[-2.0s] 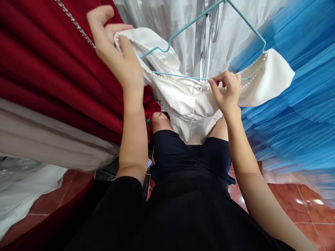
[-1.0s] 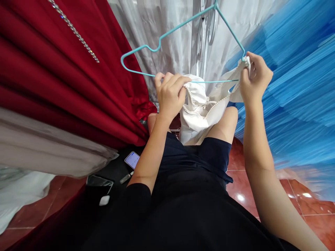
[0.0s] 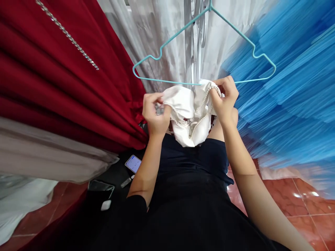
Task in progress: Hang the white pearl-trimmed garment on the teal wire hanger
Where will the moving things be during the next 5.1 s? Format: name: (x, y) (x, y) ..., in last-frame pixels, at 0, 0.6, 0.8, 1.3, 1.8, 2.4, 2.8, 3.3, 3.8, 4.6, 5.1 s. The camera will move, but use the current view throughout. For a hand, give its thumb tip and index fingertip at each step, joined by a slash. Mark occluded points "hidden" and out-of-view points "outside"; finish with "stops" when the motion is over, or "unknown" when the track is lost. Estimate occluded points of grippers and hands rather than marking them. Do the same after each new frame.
white pearl-trimmed garment: (189, 115) (185, 124) (189, 125) (195, 119) (199, 116) (187, 113) (180, 110) (195, 117) (199, 115) (195, 117) (182, 124)
teal wire hanger: (205, 82) (204, 84) (206, 82) (204, 84) (204, 83) (198, 85) (195, 82) (194, 80) (191, 81) (203, 83) (204, 81)
left hand: (165, 100)/(164, 93) (174, 50)/(165, 33) (191, 75)/(195, 72) (183, 87)/(196, 86) (185, 87)/(196, 87) (155, 66)/(159, 51) (111, 69)/(114, 60) (184, 83)/(186, 83) (179, 84)/(181, 83) (188, 94)/(193, 86) (125, 78)/(122, 76)
right hand: (214, 86)/(212, 89) (214, 88)/(212, 90) (215, 87)/(213, 89) (269, 91)/(290, 76) (251, 44)/(270, 7) (197, 84)/(199, 89) (195, 82)/(199, 88) (206, 84)/(204, 79) (260, 58)/(253, 54) (209, 84)/(208, 84) (215, 88)/(209, 83)

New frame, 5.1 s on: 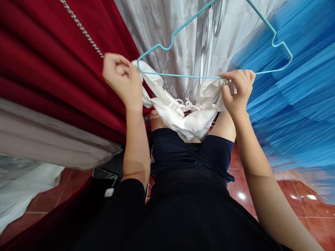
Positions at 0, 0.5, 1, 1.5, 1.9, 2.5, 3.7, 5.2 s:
white pearl-trimmed garment: (187, 120) (188, 119) (189, 120) (194, 122) (205, 110) (204, 110) (200, 109) (207, 114)
teal wire hanger: (214, 76) (218, 78) (209, 78) (214, 78) (210, 79) (208, 77) (212, 77) (206, 80)
left hand: (132, 68)/(128, 65) (156, 37)/(157, 22) (152, 23)/outside (195, 81)/(207, 81) (191, 81)/(204, 81) (190, 82)/(206, 78) (186, 75)/(193, 73) (188, 85)/(194, 83)
right hand: (224, 84)/(219, 79) (222, 87)/(218, 80) (219, 89)/(211, 80) (223, 89)/(218, 80) (298, 75)/(326, 59) (275, 73)/(282, 61) (204, 79)/(206, 80) (249, 65)/(259, 47)

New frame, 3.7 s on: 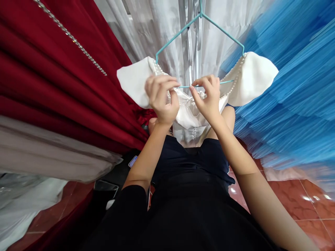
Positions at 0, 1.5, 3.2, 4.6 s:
white pearl-trimmed garment: (189, 113) (199, 118) (180, 123) (194, 113)
left hand: (173, 85)/(179, 83) (177, 93)/(183, 90) (156, 52)/(159, 30) (178, 88)/(190, 89)
right hand: (191, 87)/(194, 87) (232, 70)/(237, 54) (204, 91)/(202, 91) (261, 76)/(264, 59)

